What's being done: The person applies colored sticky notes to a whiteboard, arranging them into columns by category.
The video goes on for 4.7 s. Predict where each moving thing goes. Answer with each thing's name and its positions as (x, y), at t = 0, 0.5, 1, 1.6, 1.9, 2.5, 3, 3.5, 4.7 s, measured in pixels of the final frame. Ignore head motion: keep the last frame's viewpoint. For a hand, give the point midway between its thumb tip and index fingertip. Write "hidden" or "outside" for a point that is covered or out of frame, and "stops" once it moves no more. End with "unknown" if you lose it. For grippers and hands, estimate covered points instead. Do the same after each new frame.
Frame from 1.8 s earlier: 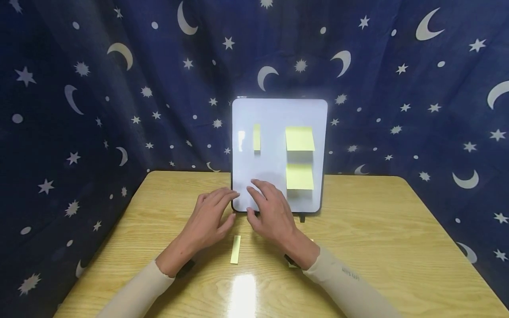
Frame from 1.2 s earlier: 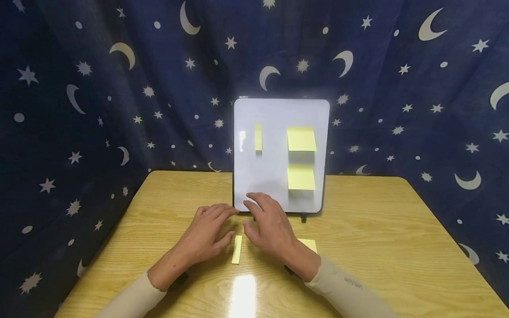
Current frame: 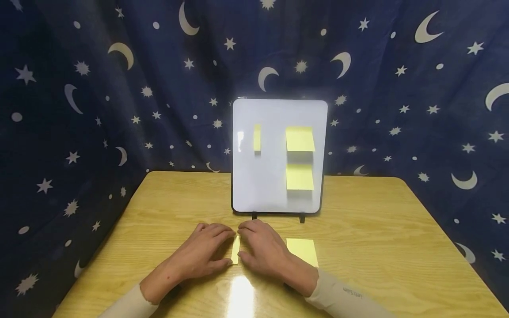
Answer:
right hand: (241, 243) (238, 254) (238, 258) (238, 257) (238, 257) (238, 258) (237, 257) (234, 252) (238, 254)

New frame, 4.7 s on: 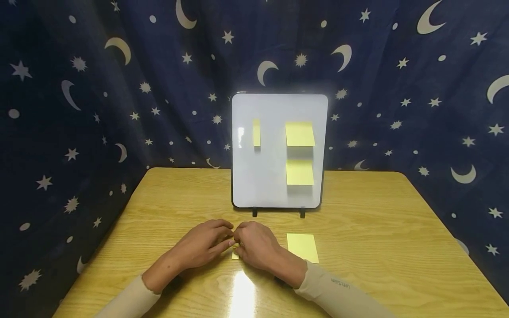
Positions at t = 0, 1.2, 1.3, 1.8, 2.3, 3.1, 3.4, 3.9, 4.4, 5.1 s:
narrow yellow sticky note: (235, 245) (236, 240) (235, 239) (235, 235) (234, 233) (235, 230) (236, 229) (237, 226) (237, 225) (238, 214)
left hand: (235, 240) (229, 261) (232, 263) (234, 263) (234, 263) (235, 264) (237, 263) (238, 261) (238, 259) (236, 262)
right hand: (238, 249) (242, 242) (242, 241) (241, 237) (240, 234) (240, 231) (240, 229) (240, 227) (241, 225) (241, 215)

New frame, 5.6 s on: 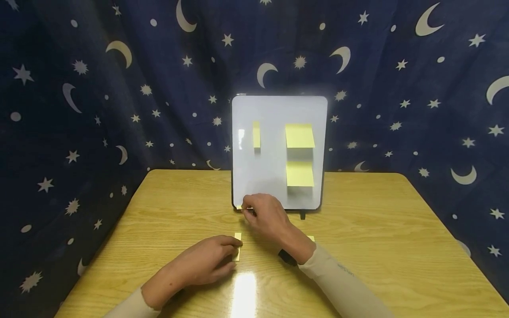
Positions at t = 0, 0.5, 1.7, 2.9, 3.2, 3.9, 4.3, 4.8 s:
narrow yellow sticky note: (240, 208) (241, 204) (249, 185) (255, 175) stops
left hand: (235, 262) (239, 255) (229, 212) (231, 182) stops
right hand: (248, 213) (249, 209) (254, 189) (260, 179) stops

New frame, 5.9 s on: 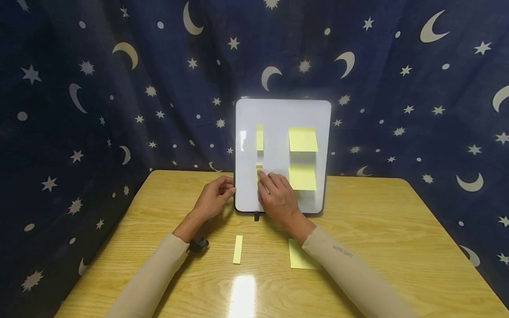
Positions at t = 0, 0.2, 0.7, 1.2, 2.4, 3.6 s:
left hand: (236, 187) (236, 186) (233, 179) (242, 178) (258, 174) (257, 174)

